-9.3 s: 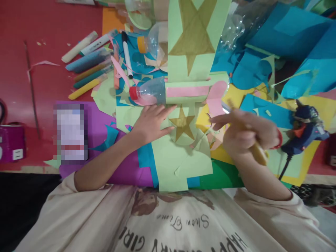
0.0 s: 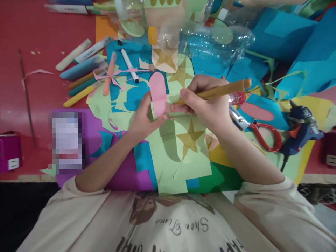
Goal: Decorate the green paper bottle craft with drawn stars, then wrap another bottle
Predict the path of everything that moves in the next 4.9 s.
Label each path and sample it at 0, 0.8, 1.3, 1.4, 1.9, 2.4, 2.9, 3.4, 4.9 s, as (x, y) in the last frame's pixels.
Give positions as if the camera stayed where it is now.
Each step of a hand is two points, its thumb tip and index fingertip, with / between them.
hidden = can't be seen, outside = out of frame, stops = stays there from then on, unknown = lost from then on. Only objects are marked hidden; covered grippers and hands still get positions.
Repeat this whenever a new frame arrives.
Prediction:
gold marker pen: (215, 92) (216, 94) (215, 96) (214, 96) (213, 93) (219, 90) (233, 84) (222, 94) (217, 95)
right hand: (176, 90)/(191, 103) (175, 92)/(194, 102) (173, 98)/(190, 105) (174, 98)/(190, 106) (176, 98)/(191, 106) (184, 92)/(196, 102) (187, 80)/(205, 98) (180, 90)/(196, 102) (178, 98)/(197, 107)

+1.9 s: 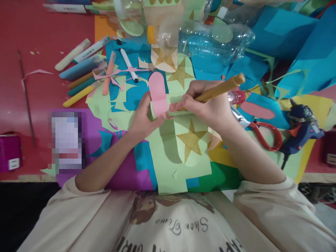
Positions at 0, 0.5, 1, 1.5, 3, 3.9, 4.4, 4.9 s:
gold marker pen: (213, 92) (219, 89) (233, 83) (222, 93) (217, 94) (234, 85) (223, 92) (218, 96)
left hand: (167, 116)/(163, 94) (167, 116)/(162, 93) (164, 116)/(159, 94) (163, 116)/(157, 95) (163, 115)/(157, 95) (162, 115)/(157, 94) (160, 113)/(157, 93) (160, 112)/(157, 93)
right hand: (176, 98)/(191, 105) (183, 91)/(196, 101) (186, 79)/(204, 97) (179, 89)/(196, 101) (177, 97)/(197, 106) (185, 81)/(202, 100) (182, 87)/(196, 101) (179, 93)/(195, 105)

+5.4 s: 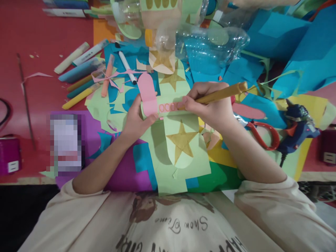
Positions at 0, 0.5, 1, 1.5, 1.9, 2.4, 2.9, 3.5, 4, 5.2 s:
gold marker pen: (214, 97) (221, 91) (220, 92) (226, 91) (223, 92) (220, 95) (220, 93) (224, 90) (241, 93) (226, 99)
left hand: (159, 114)/(155, 94) (159, 114)/(155, 94) (159, 113)/(155, 95) (154, 112)/(151, 95) (154, 111)/(151, 95) (155, 111)/(151, 96) (156, 111)/(152, 95) (152, 114)/(152, 96) stops
right hand: (177, 100)/(194, 109) (183, 93)/(197, 105) (180, 88)/(196, 101) (184, 86)/(202, 102) (182, 88)/(198, 102) (176, 94)/(196, 105) (180, 97)/(197, 106) (184, 87)/(200, 101) (202, 81)/(211, 103) (187, 92)/(202, 106)

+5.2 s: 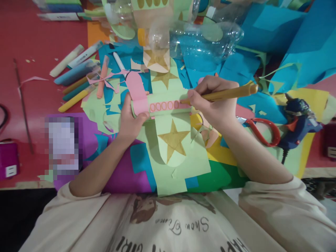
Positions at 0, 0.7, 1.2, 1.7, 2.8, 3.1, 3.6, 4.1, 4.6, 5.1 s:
green paper bottle airplane with gold stars: (170, 106) (170, 106) (168, 105) (168, 105) (168, 105) (168, 105) (179, 107) stops
gold marker pen: (222, 94) (225, 91) (235, 88) (228, 89) (229, 87) (231, 86) (260, 78) (203, 112) stops
left hand: (147, 113)/(145, 94) (147, 112)/(145, 95) (144, 112)/(143, 94) (144, 113)/(142, 94) (144, 112)/(142, 94) (144, 111)/(142, 94) (156, 116)/(151, 96) (163, 121)/(159, 100) stops
right hand: (182, 90)/(198, 103) (189, 88)/(205, 103) (195, 81)/(212, 96) (189, 83)/(204, 98) (196, 91)/(205, 101) (195, 85)/(206, 98) (223, 61)/(218, 86) (173, 111)/(184, 116) (169, 114)/(182, 118) (170, 116)/(183, 121)

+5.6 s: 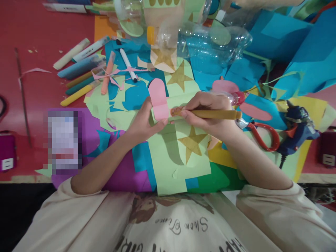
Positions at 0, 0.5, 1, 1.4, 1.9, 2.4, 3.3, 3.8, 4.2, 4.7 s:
gold marker pen: (208, 114) (208, 113) (209, 114) (209, 113) (216, 111) (220, 108) (216, 111) stops
right hand: (178, 112)/(189, 119) (179, 111)/(191, 118) (178, 112)/(191, 121) (182, 109)/(191, 117) (183, 109)/(195, 117) (185, 102)/(198, 116) (180, 110)/(195, 120) (180, 108)/(196, 120) (183, 107)/(197, 118) (186, 103)/(196, 116)

